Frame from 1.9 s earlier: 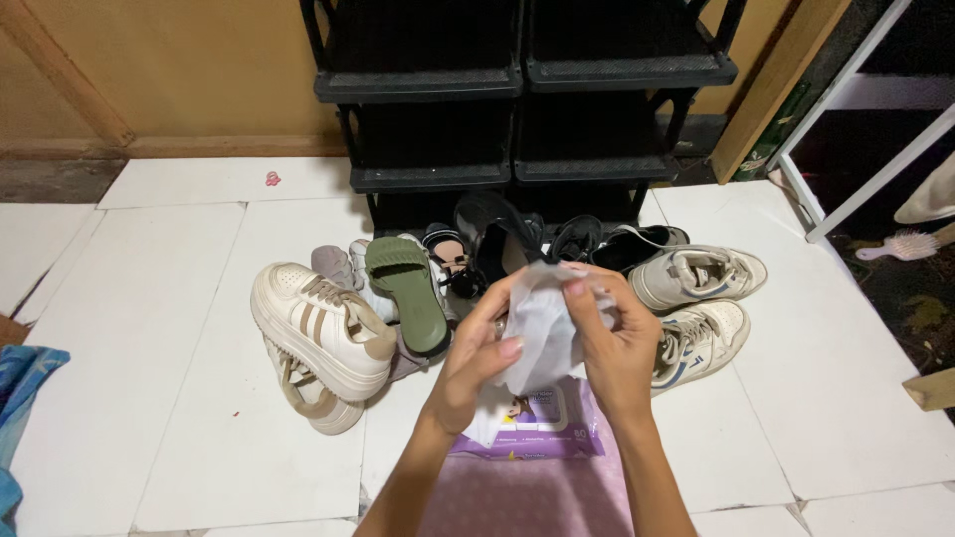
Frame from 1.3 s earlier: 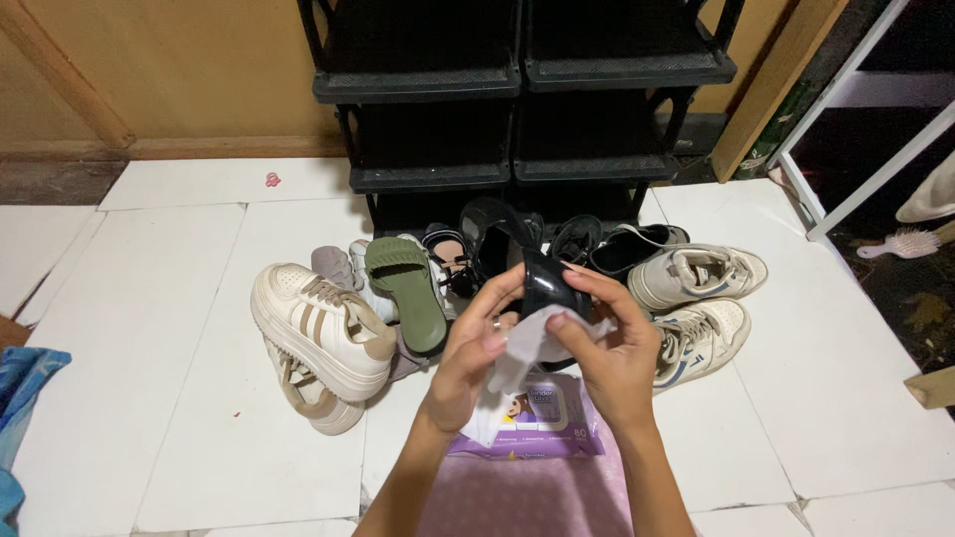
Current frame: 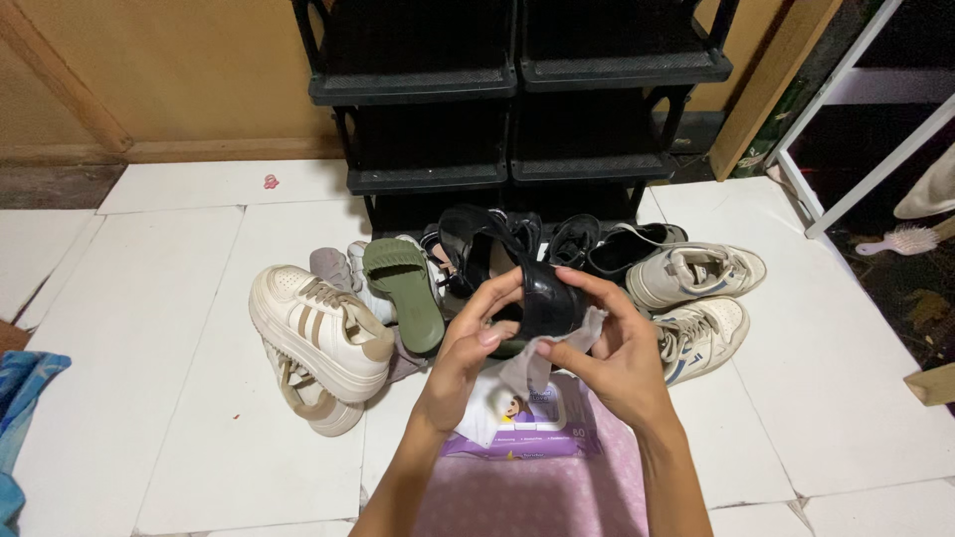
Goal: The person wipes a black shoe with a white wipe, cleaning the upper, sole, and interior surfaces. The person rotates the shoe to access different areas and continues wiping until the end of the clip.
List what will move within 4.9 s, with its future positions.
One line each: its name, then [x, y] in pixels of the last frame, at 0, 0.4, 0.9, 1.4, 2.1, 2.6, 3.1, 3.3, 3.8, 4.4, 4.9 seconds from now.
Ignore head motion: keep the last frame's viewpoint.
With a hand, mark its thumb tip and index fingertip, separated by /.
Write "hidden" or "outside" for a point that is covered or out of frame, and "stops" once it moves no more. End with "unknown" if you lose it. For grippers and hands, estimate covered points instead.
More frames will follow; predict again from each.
black leather loafer: [515, 276] [514, 271] [505, 264] [504, 275] [488, 274] [483, 271] [506, 287] [514, 295] [518, 298] [526, 296] [485, 302]
white wet wipe: [549, 355] [530, 343] [541, 336] [615, 315] [535, 310] [527, 286] [552, 307] [545, 304] [529, 316] [538, 302] [557, 293]
left hand: [494, 339]/[530, 271] [517, 347]/[543, 288] [512, 343]/[538, 296] [504, 317]/[514, 289] [490, 295]/[498, 267] [507, 309]/[506, 274] [529, 307]/[533, 299] [518, 297]/[522, 280] [522, 327]/[527, 277] [524, 327]/[512, 266] [522, 342]/[528, 294]
right hand: [542, 350]/[559, 278] [535, 312]/[573, 299] [571, 290]/[576, 305] [675, 281]/[665, 258] [542, 344]/[533, 304] [548, 314]/[528, 267] [582, 277]/[554, 249] [554, 279]/[545, 252] [549, 312]/[526, 255] [544, 354]/[519, 310] [570, 271]/[550, 248]

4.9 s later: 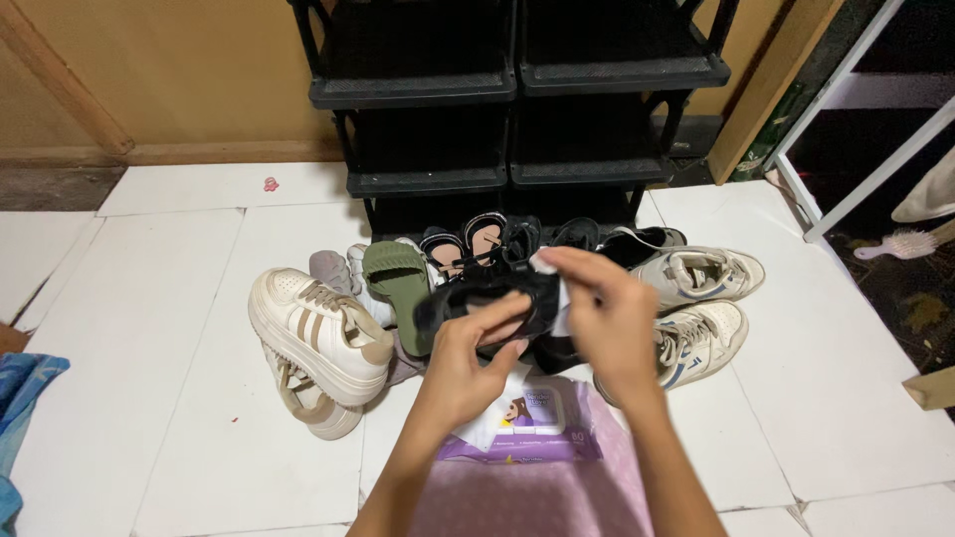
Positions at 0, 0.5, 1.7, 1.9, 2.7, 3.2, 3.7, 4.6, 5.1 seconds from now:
black leather loafer: [485, 304] [481, 271] [470, 234] [478, 236] [490, 237] [513, 249] [513, 246] [516, 262] [514, 280]
white wet wipe: [557, 295] [572, 289] [586, 329] [570, 335] [591, 323] [590, 314] [591, 353] [592, 341] [593, 343]
left hand: [522, 344]/[528, 296] [501, 351]/[540, 323] [501, 292]/[485, 310] [509, 303]/[493, 317] [522, 315]/[502, 327] [536, 337]/[513, 345] [528, 323]/[514, 341] [527, 310]/[516, 338] [521, 307]/[511, 340]
right hand: [570, 273]/[550, 250] [583, 269]/[560, 250] [568, 314]/[564, 303] [550, 323]/[549, 309] [557, 305]/[564, 296] [560, 280]/[562, 284] [564, 316]/[581, 328] [564, 321]/[579, 334] [559, 326]/[573, 336]

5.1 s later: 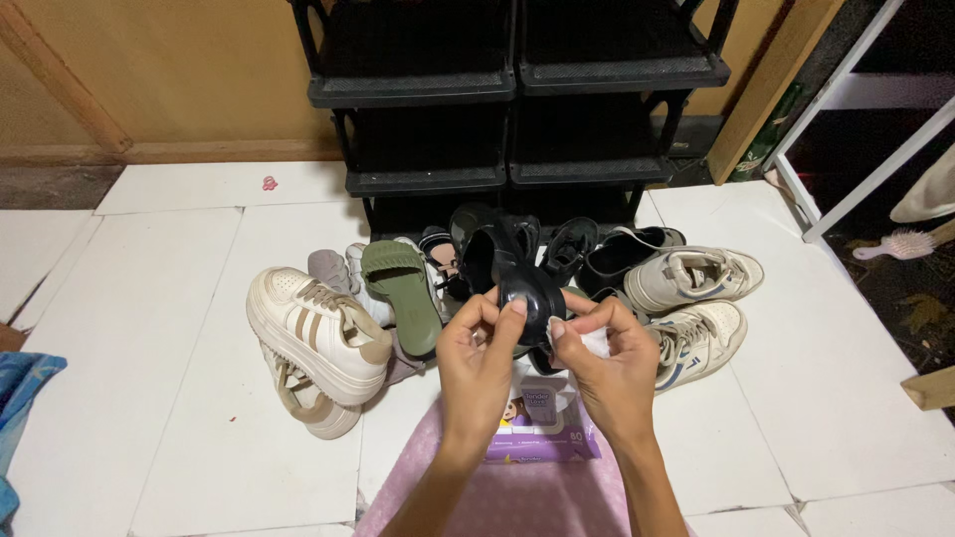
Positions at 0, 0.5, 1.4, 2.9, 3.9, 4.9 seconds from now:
black leather loafer: [510, 280] [511, 288] [519, 299] [508, 298] stops
white wet wipe: [589, 343] [584, 348] [588, 374] [578, 321] [614, 348] [588, 345]
left hand: [518, 307]/[508, 340] [507, 303]/[503, 338] [505, 285]/[522, 303] [526, 306]/[526, 323] [514, 295]/[522, 311] [526, 299]/[524, 316]
right hand: [555, 326]/[570, 335] [548, 334]/[563, 342] [601, 324]/[589, 317] [561, 310]/[582, 325] [604, 329]/[614, 322] [565, 338]/[575, 332]

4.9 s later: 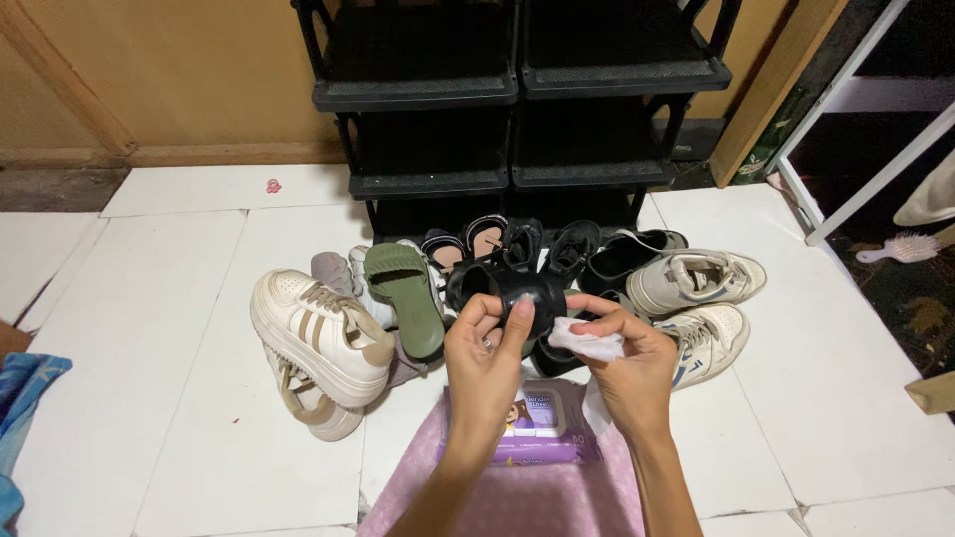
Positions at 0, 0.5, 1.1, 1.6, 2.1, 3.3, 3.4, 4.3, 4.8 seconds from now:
black leather loafer: [510, 298] [524, 303] [535, 303] [520, 296] [513, 281] [521, 292] [518, 286] [533, 303] [546, 310]
white wet wipe: [588, 346] [577, 354] [606, 363] [605, 333] [611, 327] [616, 329] [613, 330] [580, 362] [597, 335]
left hand: [526, 300]/[524, 317] [514, 294]/[524, 310] [521, 292]/[532, 305] [532, 302]/[533, 315] [558, 320]/[544, 329] [561, 324]/[548, 335] [562, 329]/[545, 336] [529, 299]/[532, 311] [548, 315]/[551, 302]
right hand: [565, 339]/[575, 333] [553, 354]/[563, 342] [586, 349]/[615, 361] [591, 331]/[597, 323] [598, 320]/[603, 320] [605, 327]/[606, 323] [602, 325]/[607, 329] [556, 357]/[574, 350] [575, 327]/[588, 320]

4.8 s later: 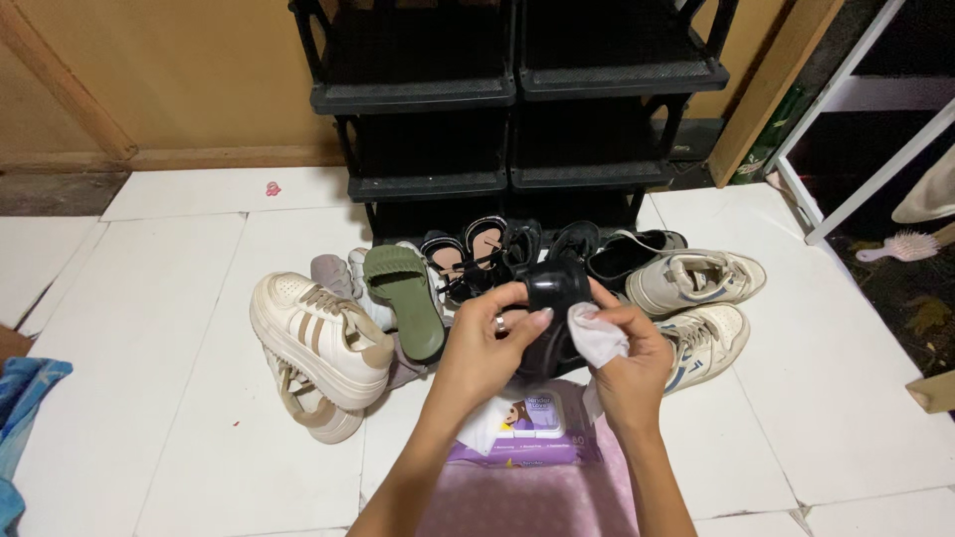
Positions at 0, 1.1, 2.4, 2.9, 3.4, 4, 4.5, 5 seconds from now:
black leather loafer: [546, 310] [528, 339] [527, 302] [530, 298] [527, 304] [528, 304] [540, 312] [531, 314]
white wet wipe: [597, 336] [548, 254] [584, 276] [583, 280] [574, 297] [573, 329] [595, 262] [584, 287]
left hand: [548, 316]/[551, 303] [520, 266]/[527, 260] [517, 251]/[526, 246] [518, 239]/[533, 238] [511, 244]/[532, 249] [511, 246]/[533, 245] [531, 252]/[547, 243] [516, 261]/[535, 252]
right hand: [576, 327]/[588, 320] [569, 299]/[555, 256] [561, 269]/[564, 256] [561, 273]/[567, 272] [555, 295]/[560, 295] [552, 332]/[560, 325] [584, 256]/[589, 250] [564, 281]/[575, 281]

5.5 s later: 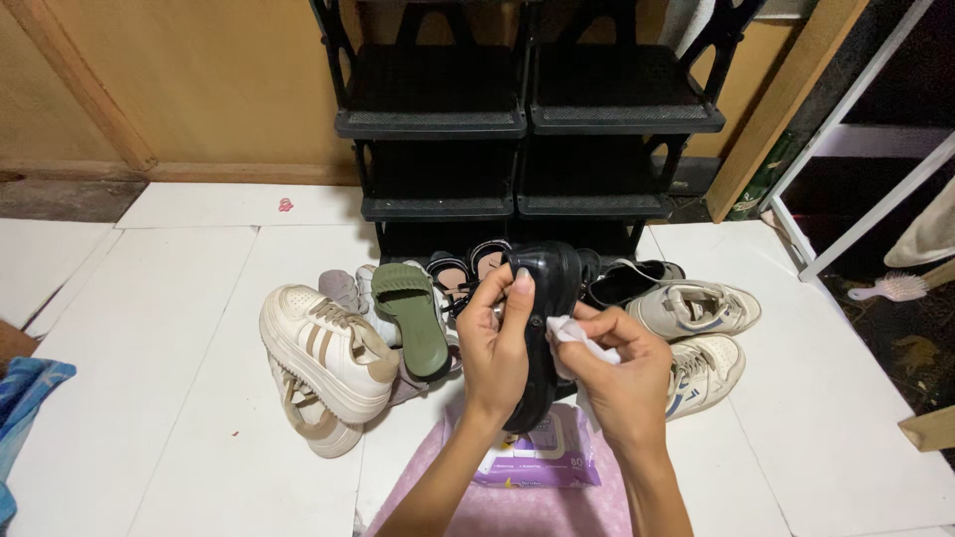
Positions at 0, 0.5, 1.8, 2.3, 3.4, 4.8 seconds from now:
black leather loafer: [539, 331] [538, 327] [540, 350] [538, 362] [536, 367] [545, 336]
white wet wipe: [577, 343] [574, 358] [580, 346] [578, 320] [579, 317] [597, 322]
left hand: [523, 280]/[544, 277] [521, 276]/[541, 273] [517, 286]/[547, 287] [501, 294]/[548, 290] [528, 316]/[529, 303] [573, 395]/[561, 327]
right hand: [563, 340]/[570, 337] [559, 359]/[565, 354] [560, 326]/[571, 317] [562, 304]/[570, 294] [576, 272]/[574, 268] [595, 297]/[607, 288]

